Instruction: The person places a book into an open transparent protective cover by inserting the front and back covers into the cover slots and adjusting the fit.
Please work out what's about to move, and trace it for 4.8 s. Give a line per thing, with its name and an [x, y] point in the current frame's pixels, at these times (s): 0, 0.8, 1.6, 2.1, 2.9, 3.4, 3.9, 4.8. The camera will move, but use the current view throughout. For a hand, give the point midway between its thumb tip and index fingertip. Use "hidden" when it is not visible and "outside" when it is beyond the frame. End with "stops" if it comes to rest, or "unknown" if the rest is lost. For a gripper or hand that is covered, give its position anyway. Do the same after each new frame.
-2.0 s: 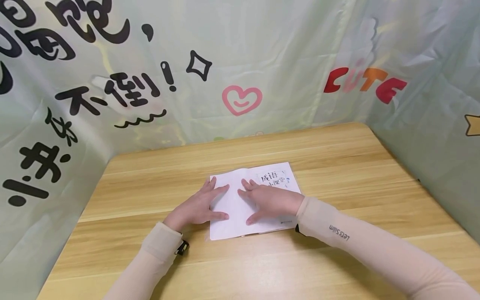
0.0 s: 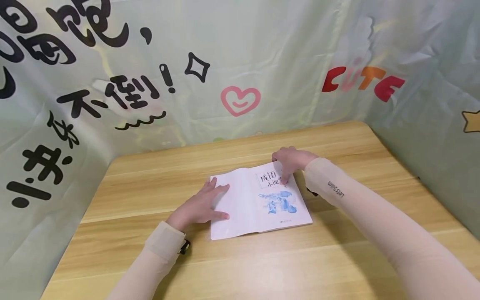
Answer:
right hand: [281, 173] [280, 173] [280, 175] [279, 174] [285, 173] [292, 169] [293, 173] [269, 164]

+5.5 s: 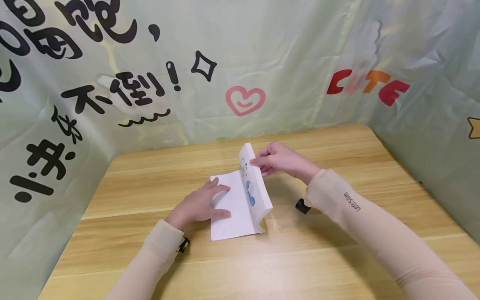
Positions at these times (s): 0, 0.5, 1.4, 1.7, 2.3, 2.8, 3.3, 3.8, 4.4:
yellow paperback book: [249, 196] [241, 197] [237, 203] [237, 203] [237, 203] [237, 204] [237, 204] [236, 204] [233, 203]
left hand: [233, 202] [225, 187] [225, 189] [226, 190] [226, 192] [226, 191] [225, 192] [223, 195] [219, 196]
right hand: [254, 166] [243, 171] [229, 182] [225, 184] [223, 186] [222, 186] [222, 187] [224, 185] [232, 178]

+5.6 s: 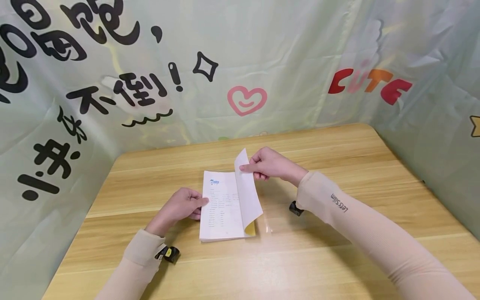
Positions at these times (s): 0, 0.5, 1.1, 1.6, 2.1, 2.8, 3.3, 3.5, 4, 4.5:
left hand: [211, 205] [208, 206] [204, 209] [202, 209] [213, 192] [240, 179] [241, 184] [242, 186] [244, 191] [245, 191]
right hand: [251, 173] [251, 174] [249, 174] [250, 174] [250, 175] [247, 177] [250, 182] [252, 183] [255, 188] [269, 193]

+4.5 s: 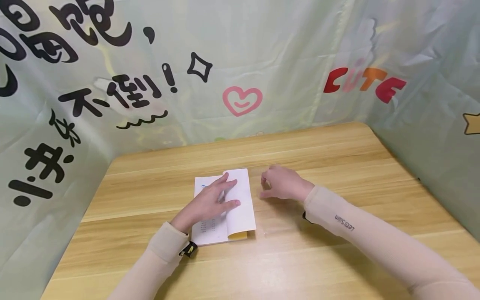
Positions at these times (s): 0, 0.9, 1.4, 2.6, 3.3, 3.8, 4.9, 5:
yellow paperback book: [225, 209] [227, 208] [229, 208] [231, 206] [232, 205] [233, 205] stops
transparent plastic book cover: [275, 207] [275, 208] [278, 210] [280, 210] [281, 211] stops
left hand: [241, 192] [247, 195] [251, 195] [256, 195] [260, 192] [245, 191] [247, 195] [247, 196]

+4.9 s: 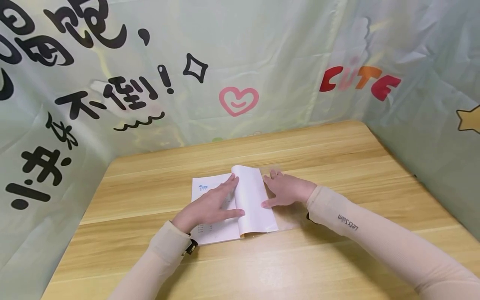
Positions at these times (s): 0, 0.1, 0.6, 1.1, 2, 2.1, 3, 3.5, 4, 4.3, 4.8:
yellow paperback book: [234, 204] [234, 204] [234, 204] [235, 204] [237, 204] [237, 204] [241, 204] stops
transparent plastic book cover: [281, 210] [281, 210] [281, 211] [281, 211] [283, 211] [283, 211] [283, 212] [284, 213] [284, 208] [285, 205] [285, 200]
left hand: [245, 195] [245, 195] [240, 197] [240, 197] [244, 198] [244, 198] [250, 200] [258, 202] [259, 203] [259, 203] [258, 199]

